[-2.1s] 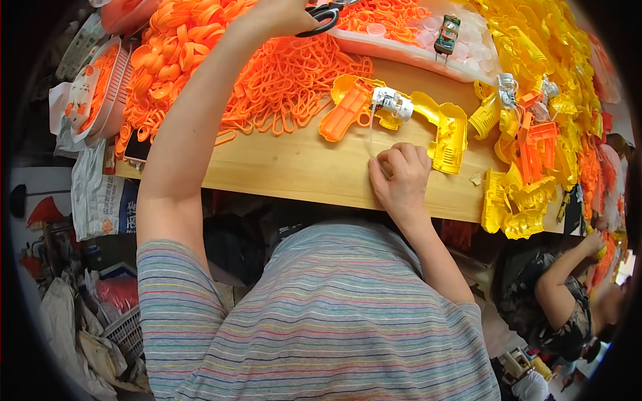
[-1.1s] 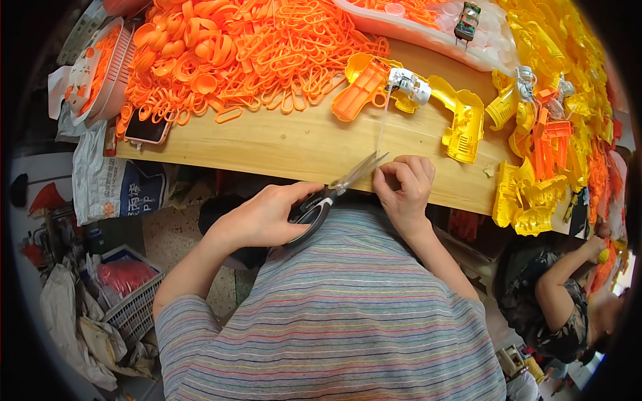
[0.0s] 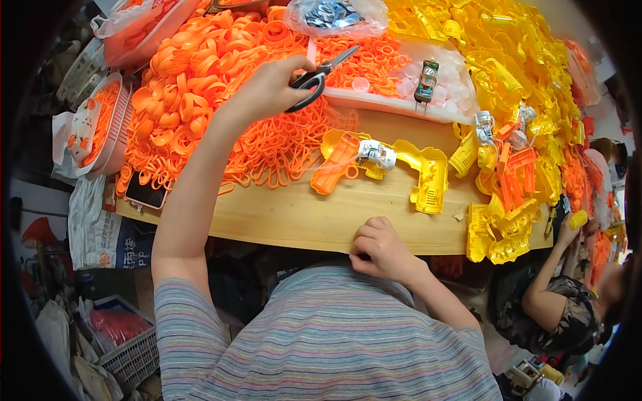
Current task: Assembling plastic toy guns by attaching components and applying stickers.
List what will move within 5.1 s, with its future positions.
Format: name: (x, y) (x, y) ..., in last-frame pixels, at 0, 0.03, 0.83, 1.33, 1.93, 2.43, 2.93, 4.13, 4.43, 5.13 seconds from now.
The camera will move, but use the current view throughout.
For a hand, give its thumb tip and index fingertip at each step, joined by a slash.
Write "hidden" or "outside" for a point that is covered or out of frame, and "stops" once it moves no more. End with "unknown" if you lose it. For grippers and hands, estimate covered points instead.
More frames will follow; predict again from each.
translucent white round cap: hidden hidden hidden (393, 142) (390, 172) (385, 180) (387, 185) (369, 193) hidden hidden
left hand: (314, 89)/(312, 79) (316, 85)/(314, 74) (310, 176)/(308, 165) (345, 212)/(359, 204) (370, 183)/(375, 171) (372, 184)/(371, 181) (376, 190)/(377, 186) (370, 205)/(376, 179) (366, 204)/(377, 184) (369, 203)/(379, 183)
right hand: (356, 249)/(361, 248) (357, 250)/(362, 249) (364, 85)/(368, 81) (393, 151)/(392, 138) (402, 178)/(396, 171) (393, 185)/(391, 167) (390, 194)/(389, 171) (375, 200)/(378, 192) stops

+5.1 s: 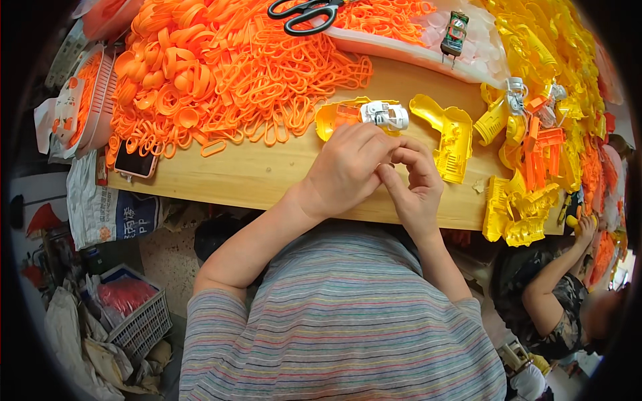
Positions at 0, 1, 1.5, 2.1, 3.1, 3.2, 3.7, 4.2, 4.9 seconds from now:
yellow and orange toy gun body: (359, 114) (359, 114) (359, 114) (359, 114) (352, 114) (361, 129) (363, 126) (388, 136) (389, 135)
translucent white round cap: hidden (396, 161) (388, 163) (383, 174) (364, 136) (358, 120) (366, 121) (383, 136) hidden
left hand: (383, 166)/(397, 144) (385, 165)/(384, 159) (388, 172)/(396, 149) (379, 182)/(388, 155) (358, 145)/(368, 123) (356, 132)/(363, 109) (358, 127)/(362, 105) (377, 139)/(385, 128) (379, 144)/(386, 137)
right hand: (387, 165)/(389, 156) (399, 171)/(400, 157) (394, 169)/(392, 159) (389, 170)/(390, 171) (402, 143)/(378, 109) (401, 144)/(376, 110) (398, 145)/(375, 114) stops

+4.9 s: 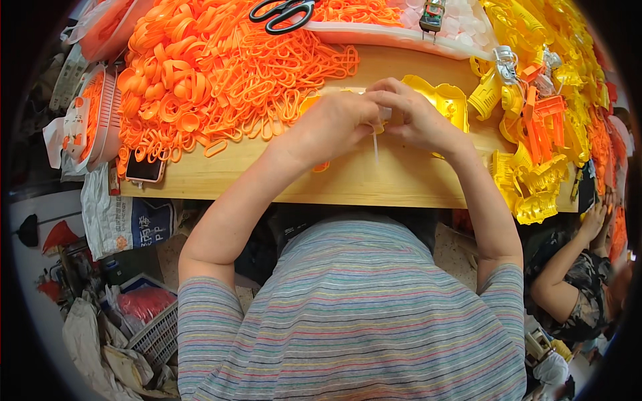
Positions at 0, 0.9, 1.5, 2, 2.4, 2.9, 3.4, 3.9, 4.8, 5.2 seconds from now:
yellow and orange toy gun body: (377, 118) (348, 108) (354, 113) (359, 107) (359, 107) (351, 117) (356, 120) (355, 120) (374, 141) (374, 151)
yellow vented gun shell half: hidden hidden outside outside (370, 87) (357, 106) (362, 110) (362, 111) (378, 145) (373, 158)
left hand: (371, 129)/(376, 122) (360, 150)/(371, 128) (364, 152)/(373, 130) (366, 127)/(355, 79) (356, 112)/(359, 53) (350, 128)/(342, 85) (352, 130)/(350, 88) (353, 131)/(350, 89) (363, 153)/(360, 109) (319, 106)/(343, 117)
right hand: (388, 128)/(368, 104) (397, 116)/(375, 92) outside (503, 19)/(489, 16) (406, 51)/(389, 59) (432, 120)/(422, 116) (418, 129)/(411, 118) (413, 126)/(405, 120) (384, 151)/(410, 117) (383, 180)/(413, 130)

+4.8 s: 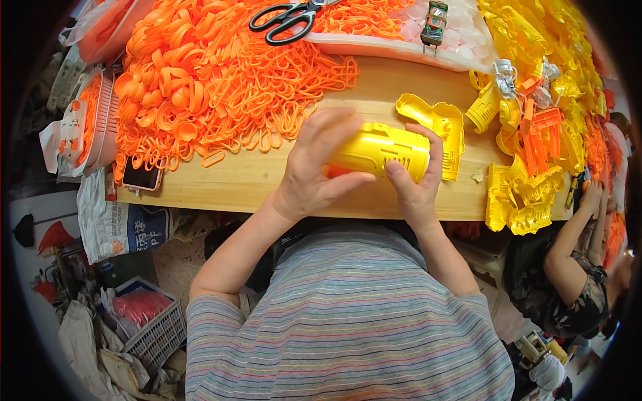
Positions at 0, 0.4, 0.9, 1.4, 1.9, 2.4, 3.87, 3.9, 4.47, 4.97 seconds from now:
yellow and orange toy gun body: (373, 153) (374, 163) (384, 142) (355, 183) (392, 174) (410, 180) (388, 163) (387, 160) (397, 148) (376, 159)
translucent white round cap: hidden hidden hidden (377, 198) (402, 159) (414, 162) hidden hidden hidden hidden
yellow vented gun shell half: (377, 157) (372, 170) (392, 139) (343, 192) (392, 184) (406, 191) (386, 173) (384, 168) (399, 156) (381, 160)
left hand: (362, 165)/(360, 121) (319, 117)/(343, 128) (355, 164)/(356, 143) (276, 96)/(304, 134) (312, 110)/(330, 136) (375, 183)/(380, 168) (301, 93)/(328, 128) (298, 93)/(326, 129) (203, 73)/(193, 79) (183, 76)/(171, 79)
right hand: (383, 163)/(409, 128) (382, 192)/(413, 144) (432, 136)/(402, 131) (388, 162)/(342, 181) (375, 195)/(408, 146) (406, 199)/(415, 142) (371, 180)/(409, 131) (372, 179)/(408, 131) (393, 166)/(415, 121) (364, 172)/(379, 121)

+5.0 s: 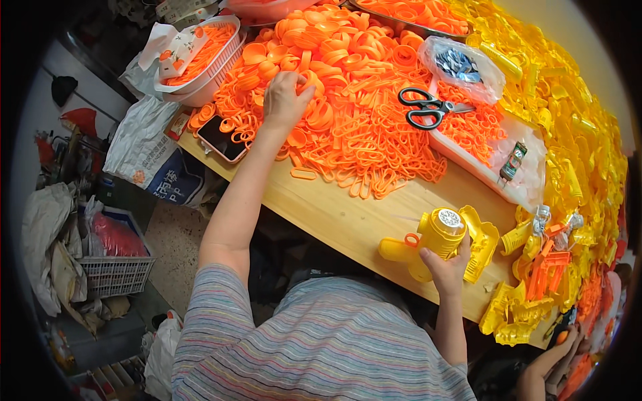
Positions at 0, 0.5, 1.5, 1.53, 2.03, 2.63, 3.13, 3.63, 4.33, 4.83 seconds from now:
yellow and orange toy gun body: (431, 244) (415, 250) (384, 288) (383, 288) (378, 289) (412, 236) (428, 234) (420, 232) (409, 224) (405, 247)
yellow vented gun shell half: (434, 247) (419, 251) (386, 283) (386, 284) (379, 287) (415, 228) (427, 237) (418, 235) (406, 231) (409, 232)
orange nozzle ring: hidden (403, 158) (375, 272) (375, 273) (369, 282) hidden hidden hidden hidden hidden
orange dome cap: hidden hidden hidden hidden hidden hidden hidden hidden (332, 80) (366, 125)
left hand: (313, 88)/(301, 82) (387, 174)/(388, 165) (393, 255)/(410, 256) (392, 257)/(409, 258) (384, 269)/(406, 266) (409, 186)/(415, 197) (277, 66)/(273, 64) (286, 53)/(286, 51) (330, 61)/(337, 69) (455, 216)/(439, 213)
right hand: (420, 250)/(445, 217) (407, 256)/(422, 218) (368, 295)/(375, 264) (368, 296)/(374, 264) (361, 303)/(369, 268) (411, 260)/(442, 213) (412, 249)/(447, 219) (398, 247)/(432, 216) (387, 237)/(422, 208) (380, 237)/(409, 213)

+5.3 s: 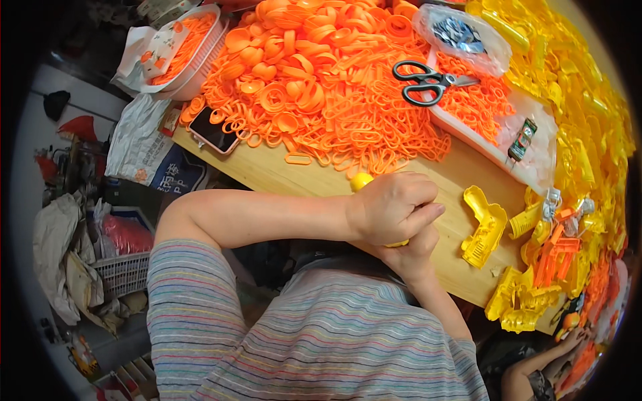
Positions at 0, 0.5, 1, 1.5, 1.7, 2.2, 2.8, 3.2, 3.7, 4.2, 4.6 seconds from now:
yellow and orange toy gun body: (393, 243) (414, 201) (414, 203) (418, 205) (420, 213) (413, 236) (404, 250) (412, 237) (423, 227) (414, 228) (394, 243)
yellow vented gun shell half: (413, 216) (416, 217) (415, 220) (411, 223) (414, 230) (412, 249) (406, 264) (413, 250) (425, 234) (418, 233) (398, 247)
orange nozzle ring: hidden hidden hidden hidden (402, 250) (395, 274) (395, 291) (396, 277) (400, 262) (410, 273) (406, 278)
orange dome cap: (396, 156) (427, 206) (426, 207) (433, 205) (446, 199) (441, 210) (420, 216) (434, 208) (449, 202) (422, 188) hidden
small orange oval ring: hidden hidden hidden hidden (310, 123) (395, 179) (393, 186) (392, 190) (412, 173) (370, 195) (343, 217)
narrow orange plastic loop: hidden hidden hidden hidden hidden hidden hidden hidden hidden (427, 168) (419, 235)
left hand: (436, 210)/(418, 209) (314, 112)/(306, 107) (299, 121)/(279, 127) (285, 117)/(278, 118) (304, 124)/(297, 122) (387, 177)/(395, 175) (395, 183)/(385, 203) (353, 61)/(347, 54) (357, 53)/(352, 50) (427, 166)/(429, 161) (417, 232)/(418, 229)
right hand: (372, 230)/(392, 208) (394, 214)/(428, 191) (397, 212)/(429, 192) (402, 210)/(433, 190) (419, 205)/(440, 187) (430, 222)/(424, 202) (414, 229)/(404, 213) (439, 214)/(417, 206) (453, 231)/(431, 205) (450, 217)/(407, 208) (437, 209)/(385, 212)

